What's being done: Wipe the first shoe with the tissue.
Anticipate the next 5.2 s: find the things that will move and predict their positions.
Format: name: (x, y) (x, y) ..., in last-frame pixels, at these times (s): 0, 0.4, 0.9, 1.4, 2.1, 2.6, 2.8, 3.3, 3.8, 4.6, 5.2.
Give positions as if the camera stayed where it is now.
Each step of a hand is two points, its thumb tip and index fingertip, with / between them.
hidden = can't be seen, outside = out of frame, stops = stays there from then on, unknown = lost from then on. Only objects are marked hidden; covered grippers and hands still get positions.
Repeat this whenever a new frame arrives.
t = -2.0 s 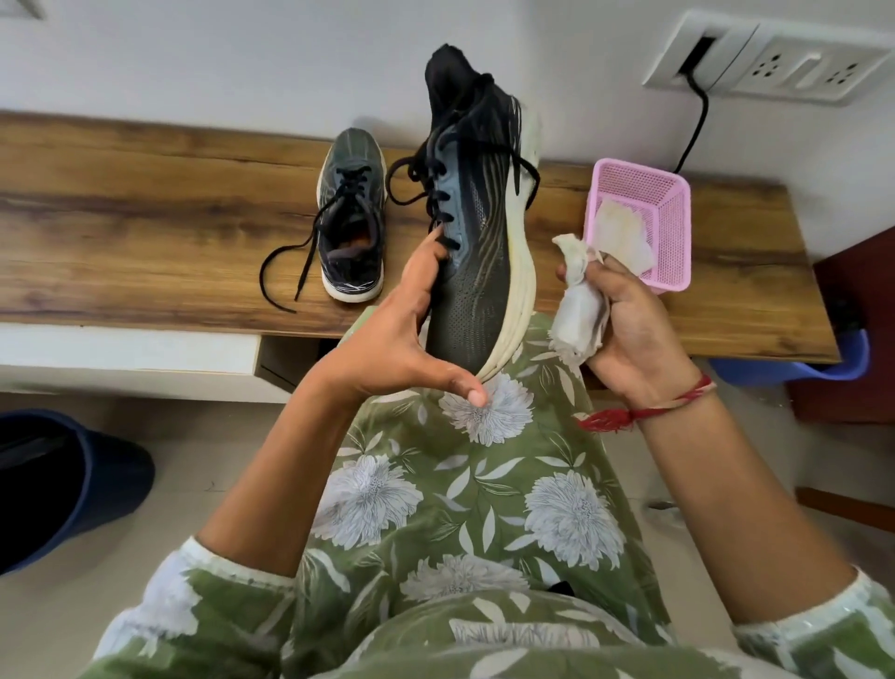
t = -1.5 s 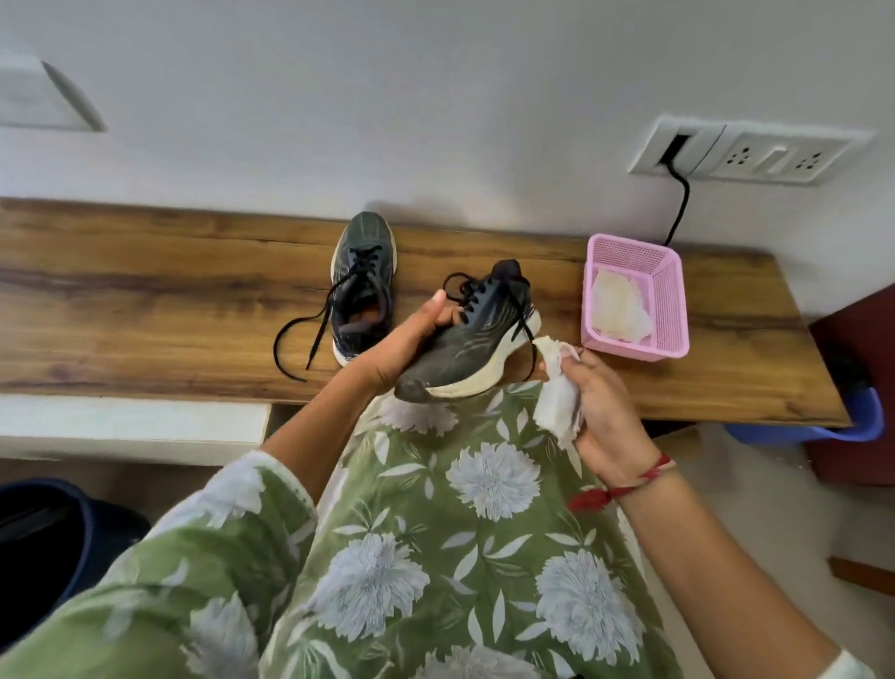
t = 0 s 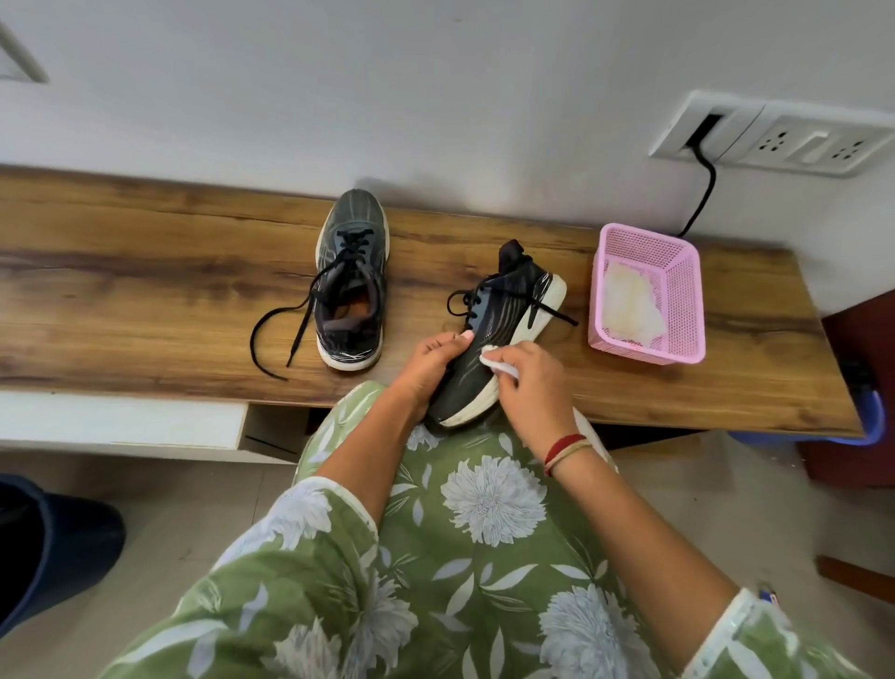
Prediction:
black sneaker with white sole: (495, 329) (495, 330) (499, 339) (503, 344) (510, 350) stops
crumpled white tissue: (499, 363) (513, 352) (517, 363) (514, 372) (483, 412) (510, 346) (511, 364) (514, 369) (515, 374) (520, 350) (515, 374)
left hand: (473, 337)/(479, 353) (471, 337)/(480, 353) (477, 346)/(486, 363) (478, 350)/(487, 367) (484, 357)/(495, 375) (484, 353)/(492, 373) (485, 356)/(490, 381) (483, 354)/(485, 380) (483, 353)/(491, 373) (479, 380)/(484, 385) (492, 385)/(491, 382)
right hand: (500, 362)/(484, 352) (511, 350)/(500, 340) (517, 363)/(505, 349) (521, 369)/(507, 359) (487, 415)/(472, 408) (514, 346)/(502, 335) (513, 361)/(499, 352) (516, 366)/(502, 357) (512, 372)/(498, 366) (518, 348)/(507, 339) (511, 371)/(500, 362)

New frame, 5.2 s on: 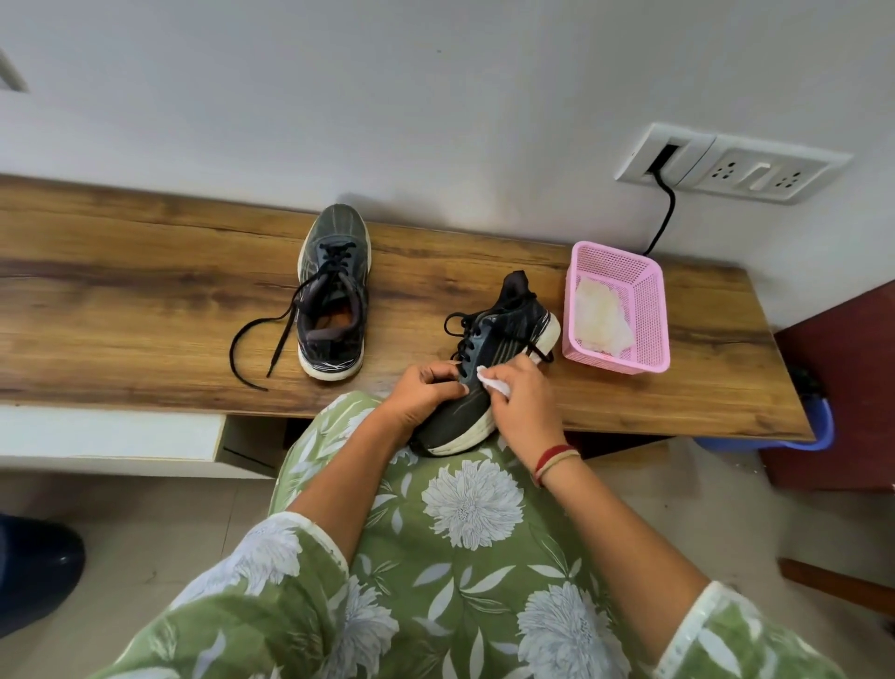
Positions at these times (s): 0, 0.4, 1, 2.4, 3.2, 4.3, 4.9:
black sneaker with white sole: (485, 361) (483, 364) (479, 366) (487, 363) (482, 364) (480, 366) (468, 344)
crumpled white tissue: (494, 382) (490, 362) (483, 358) (510, 332) (496, 318) (492, 338) (496, 350)
left hand: (472, 393)/(471, 390) (475, 399)/(479, 382) (474, 400)/(479, 383) (474, 398)/(479, 379) (472, 400)/(480, 379) (471, 399)/(481, 377) (442, 349)/(452, 350)
right hand: (490, 379)/(479, 371) (491, 366)/(482, 350) (493, 370)/(482, 350) (527, 342)/(507, 314) (505, 342)/(492, 306) (518, 369)/(490, 342) (528, 381)/(502, 350)

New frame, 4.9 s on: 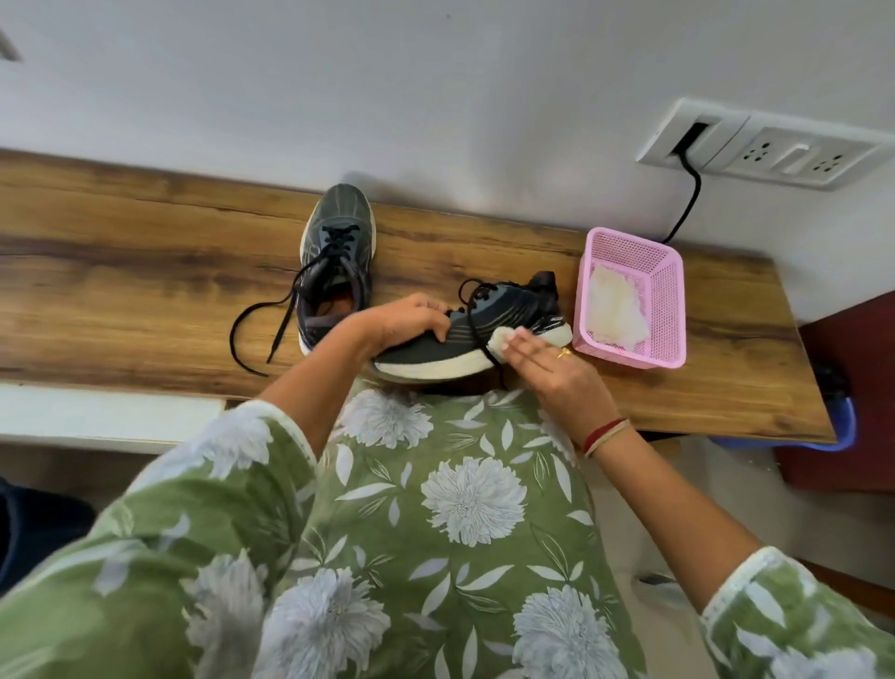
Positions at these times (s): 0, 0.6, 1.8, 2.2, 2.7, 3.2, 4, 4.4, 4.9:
black sneaker with white sole: (473, 336) (462, 346) (434, 349) (437, 352) (448, 338) (447, 333) (448, 340) (440, 343) (452, 334)
crumpled white tissue: (502, 342) (486, 329) (449, 339) (456, 342) (426, 351) (418, 346) (491, 336) (461, 343) (445, 347)
left hand: (445, 341)/(456, 341) (469, 347)/(419, 324) (441, 382)/(411, 324) (439, 384)/(423, 309) (435, 372)/(420, 306) (433, 373)/(412, 311) (444, 376)/(413, 317) stops
right hand: (534, 375)/(508, 342) (497, 364)/(481, 339) (470, 371)/(455, 340) (478, 381)/(466, 343) (449, 384)/(431, 363) (444, 370)/(429, 362) (498, 361)/(488, 338) (484, 357)/(466, 330) (461, 365)/(438, 359)

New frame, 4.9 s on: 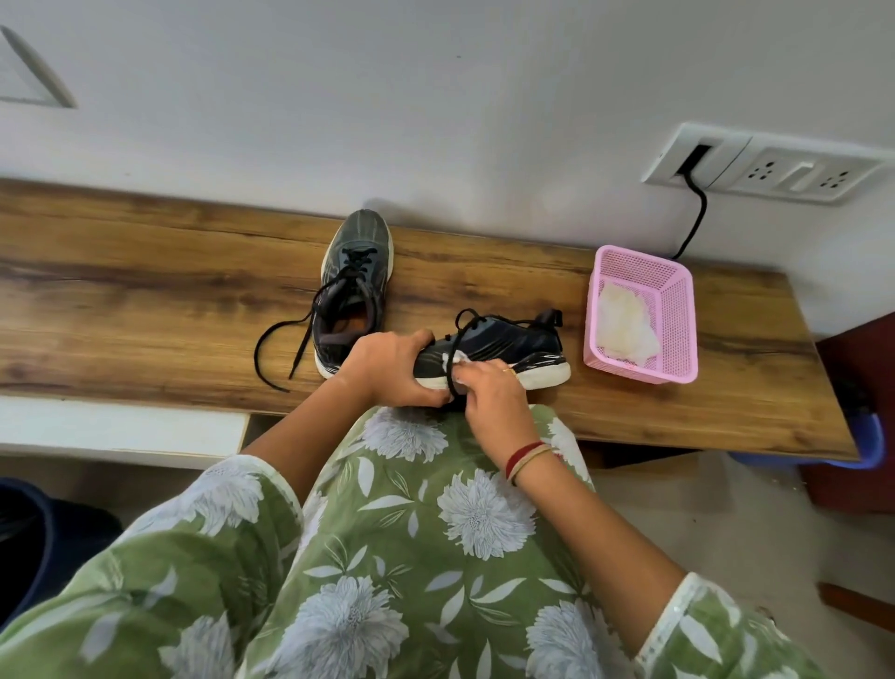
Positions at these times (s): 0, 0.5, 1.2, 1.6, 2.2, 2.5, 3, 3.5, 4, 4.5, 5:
black sneaker with white sole: (464, 350) (457, 353) (463, 360) (466, 359) (466, 361) (464, 364) (460, 370) (462, 366) (476, 346) (481, 359) (489, 367)
crumpled white tissue: (457, 363) (450, 354) (541, 327) (506, 349) (522, 332) (494, 355) (473, 353) (481, 367) (584, 405) (582, 396) (592, 343)
left hand: (457, 391)/(430, 339) (456, 394)/(426, 343) (454, 393)/(431, 335) (455, 391)/(430, 332) (453, 394)/(429, 337) (454, 397)/(429, 340) (454, 403)/(431, 346) (454, 401)/(431, 344) (499, 401)/(486, 294) (521, 377)/(497, 293) (523, 403)/(498, 329)
right hand: (473, 380)/(451, 374) (471, 368)/(449, 350) (566, 346)/(547, 320) (539, 362)/(514, 342) (550, 348)/(527, 327) (525, 358)/(495, 345) (507, 361)/(481, 346) (508, 369)/(481, 357) (594, 393)/(594, 361) (594, 371)/(575, 359) (574, 328)/(572, 327)

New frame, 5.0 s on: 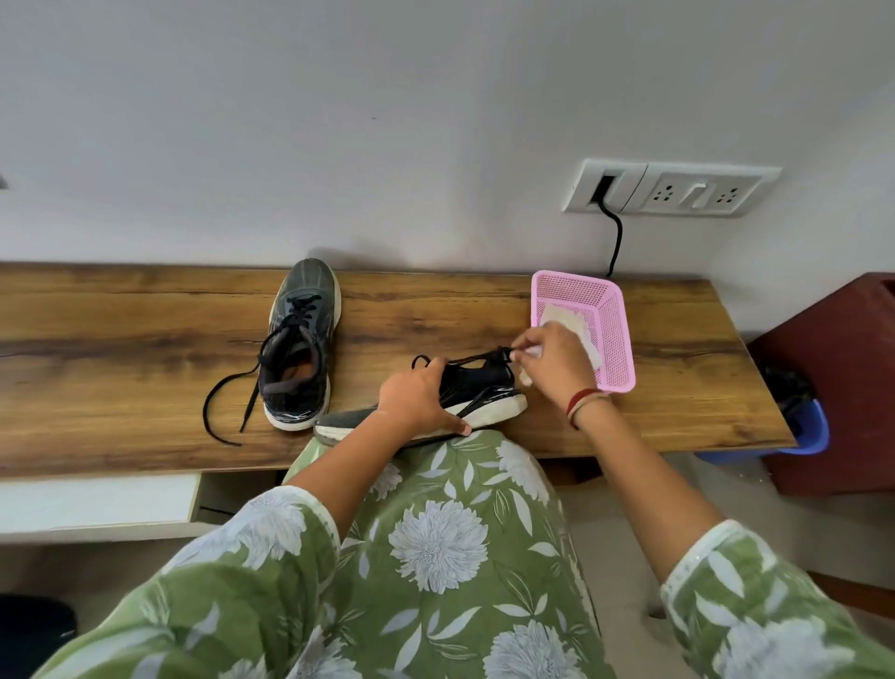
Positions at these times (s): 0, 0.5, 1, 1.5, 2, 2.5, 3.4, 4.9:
crumpled white tissue: (529, 364) (550, 381) (512, 383) (479, 386) (497, 379) (507, 384) (453, 408) (496, 387)
left hand: (471, 429)/(443, 359) (477, 429)/(460, 357) (473, 410)/(453, 356) (474, 414)/(451, 359) (473, 417)/(452, 358) (472, 417)/(443, 355) (470, 426)/(448, 354) (479, 412)/(429, 333)
right hand: (511, 351)/(509, 350) (543, 363)/(551, 344) (513, 384)/(508, 371) (493, 410)/(472, 394) (506, 386)/(497, 373) (518, 388)/(510, 376) (472, 409)/(450, 402) (499, 397)/(486, 381)

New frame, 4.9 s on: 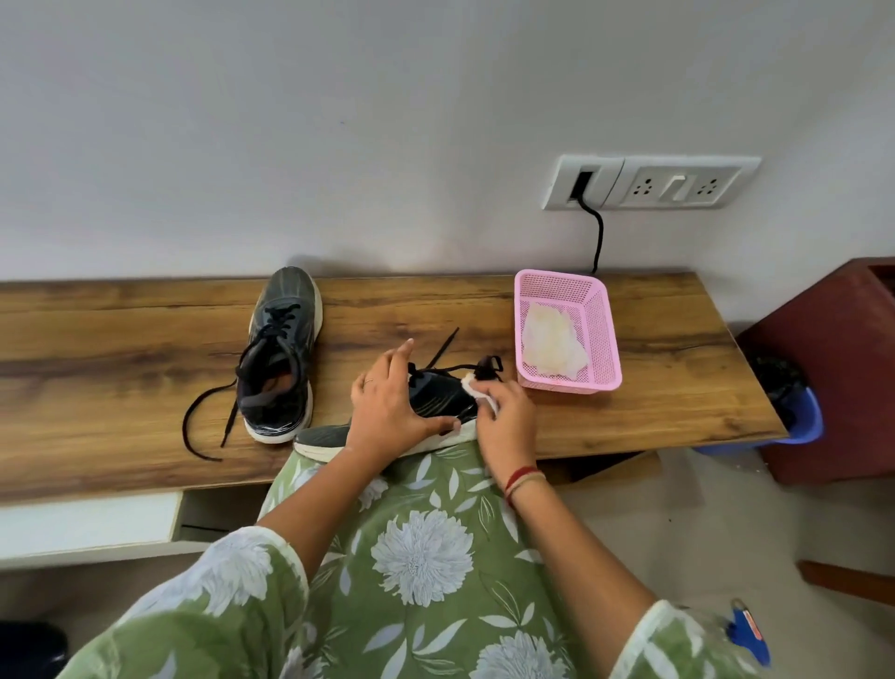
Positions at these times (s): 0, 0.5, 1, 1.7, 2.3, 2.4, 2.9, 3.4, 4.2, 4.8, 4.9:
black sneaker with white sole: (417, 409) (427, 417) (398, 399) (223, 552) (299, 490) (318, 482) (379, 463) (389, 483) (386, 497) (382, 494) (377, 491)
crumpled white tissue: (478, 391) (576, 439) (567, 436) (505, 605) (423, 379) (392, 345) (323, 341) (361, 431) (311, 386) (336, 407) (381, 448)
left hand: (460, 417)/(408, 338) (462, 424)/(456, 380) (415, 414)/(401, 366) (195, 506)/(244, 442) (242, 316)/(312, 362) (251, 332)/(303, 360) (251, 369)/(328, 379) (240, 401)/(316, 396) (244, 392)/(320, 388) (239, 397)/(313, 391) (229, 400)/(302, 391)
right hand: (482, 400)/(468, 385) (579, 418)/(583, 399) (570, 402)/(563, 375) (488, 524)/(464, 496) (428, 359)/(363, 356) (415, 341)/(356, 326) (359, 348)/(322, 336) (400, 437)/(355, 416) (365, 412)/(317, 390) (385, 441)/(343, 418) (415, 473)/(383, 456)

